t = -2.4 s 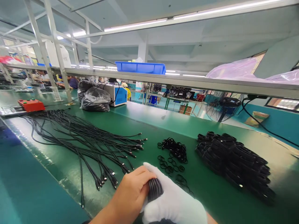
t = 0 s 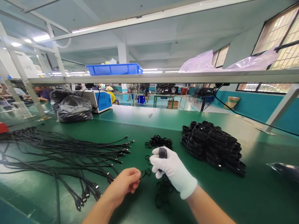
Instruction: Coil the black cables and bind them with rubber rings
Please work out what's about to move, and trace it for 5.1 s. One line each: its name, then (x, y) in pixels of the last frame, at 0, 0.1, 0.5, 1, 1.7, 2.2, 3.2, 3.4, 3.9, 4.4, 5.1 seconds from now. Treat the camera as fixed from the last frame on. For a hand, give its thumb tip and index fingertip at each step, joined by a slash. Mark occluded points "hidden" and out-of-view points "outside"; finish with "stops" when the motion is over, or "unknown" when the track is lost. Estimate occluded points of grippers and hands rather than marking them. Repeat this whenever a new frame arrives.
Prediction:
black cable: (163, 158) (155, 164) (147, 172) (144, 178) (138, 184) (141, 179) (149, 173) (152, 177) (138, 183) (137, 191) (138, 184)
black rubber ring: (145, 174) (142, 180) (140, 185) (137, 194) (136, 186) (135, 181) hidden hidden hidden hidden hidden
right hand: (152, 160)/(155, 153) (148, 171)/(149, 162) (146, 182)/(146, 174) (140, 189)/(142, 179) (131, 195)/(138, 164) (134, 199)/(135, 179) (148, 197)/(137, 168) (153, 192)/(138, 170) (138, 187)/(131, 177) (133, 183)/(131, 183) (133, 198)/(133, 180)

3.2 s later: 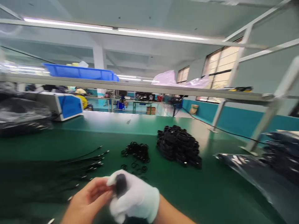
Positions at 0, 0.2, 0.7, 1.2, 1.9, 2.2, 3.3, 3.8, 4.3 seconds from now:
black cable: (121, 188) (124, 192) (108, 203) (106, 215) (109, 204) (107, 205) (102, 220) (104, 212) (104, 212)
left hand: (115, 186)/(112, 181) (106, 187)/(108, 178) (111, 192)/(117, 182) (118, 188)/(109, 193) (111, 200)/(106, 208) (109, 206)/(106, 209) (97, 211)/(107, 205) (97, 199)/(105, 194) (98, 198)/(104, 193)
right hand: (117, 217)/(108, 185) (123, 210)/(108, 187) (106, 209)/(100, 199) (102, 205)/(100, 206) outside/(103, 202) outside/(102, 203) outside/(93, 217) (106, 204)/(100, 203) (104, 212)/(99, 213)

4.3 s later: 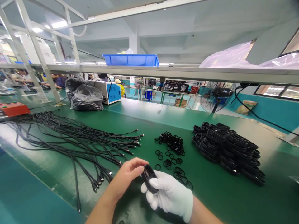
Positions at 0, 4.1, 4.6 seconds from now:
black cable: (150, 179) (137, 174) (153, 184)
left hand: (145, 167)/(148, 165) (128, 157)/(130, 159) (150, 170)/(151, 178)

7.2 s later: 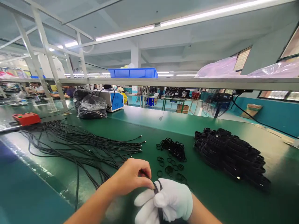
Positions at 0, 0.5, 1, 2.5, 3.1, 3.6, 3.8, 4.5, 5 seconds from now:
black cable: (158, 194) (162, 171) (155, 201) (152, 205) (158, 193) (160, 203) (159, 201) (156, 206) (152, 203)
left hand: (152, 185)/(149, 184) (143, 190)/(146, 195) (146, 184)/(146, 188) (144, 191)/(142, 192) (155, 199)/(153, 192) (147, 201)/(154, 200) (149, 198)/(156, 194) (153, 200)/(163, 192) (146, 192)/(159, 197)
right hand: (158, 200)/(139, 201) (158, 163)/(152, 159) (155, 203)/(144, 205) (149, 201)/(136, 216) (161, 222)/(150, 222) outside outside/(154, 223) (154, 211)/(145, 203) outside/(147, 173)

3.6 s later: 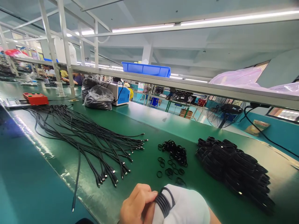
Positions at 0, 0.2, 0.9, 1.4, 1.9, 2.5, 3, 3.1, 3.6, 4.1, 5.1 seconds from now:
black cable: (164, 202) (163, 200) (162, 204) (156, 201) (156, 190) (154, 188) (151, 189) (151, 190) (157, 181) (158, 183) (160, 193)
left hand: (150, 198)/(158, 198) (152, 195)/(161, 192) (158, 198)/(170, 192) (151, 189)/(164, 196) (149, 180)/(155, 177) (145, 179)/(152, 178) (143, 179)/(153, 180) (143, 178)/(153, 179) (154, 197)/(157, 189) (147, 186)/(151, 181) (150, 184)/(160, 183)
right hand: outside/(153, 223) outside/(154, 220) (161, 210)/(149, 200) outside/(151, 170) (148, 207)/(139, 194) (146, 205)/(142, 198) (142, 211)/(143, 204) (142, 209)/(142, 206) (148, 181)/(149, 182) (152, 181)/(147, 181) (152, 212)/(153, 208)

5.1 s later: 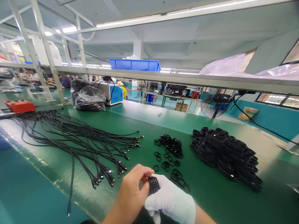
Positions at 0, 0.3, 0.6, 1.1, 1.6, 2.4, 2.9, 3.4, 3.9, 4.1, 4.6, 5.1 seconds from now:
black cable: (154, 188) (154, 186) (154, 187) (153, 189) (155, 186) (158, 184) (169, 169) (165, 172) (162, 176) (156, 182) (157, 182) (175, 161)
left hand: (144, 181)/(153, 178) (146, 179)/(154, 177) (145, 178)/(154, 178) (145, 175)/(155, 178) (146, 178)/(156, 174) (151, 181)/(157, 168) (144, 165)/(146, 168) (162, 185)/(165, 183) (152, 181)/(156, 173) (148, 175)/(154, 172) (150, 175)/(156, 171) (155, 173)/(158, 173)
right hand: (146, 207)/(147, 203) (146, 207)/(146, 200) (146, 208)/(146, 197) (145, 210)/(148, 205) (148, 203)/(148, 203) (149, 190)/(147, 190) (161, 161)/(160, 160) (158, 167)/(156, 167) (153, 177)/(150, 173) (147, 197)/(145, 192) (149, 196)/(147, 192) (168, 154)/(169, 153)

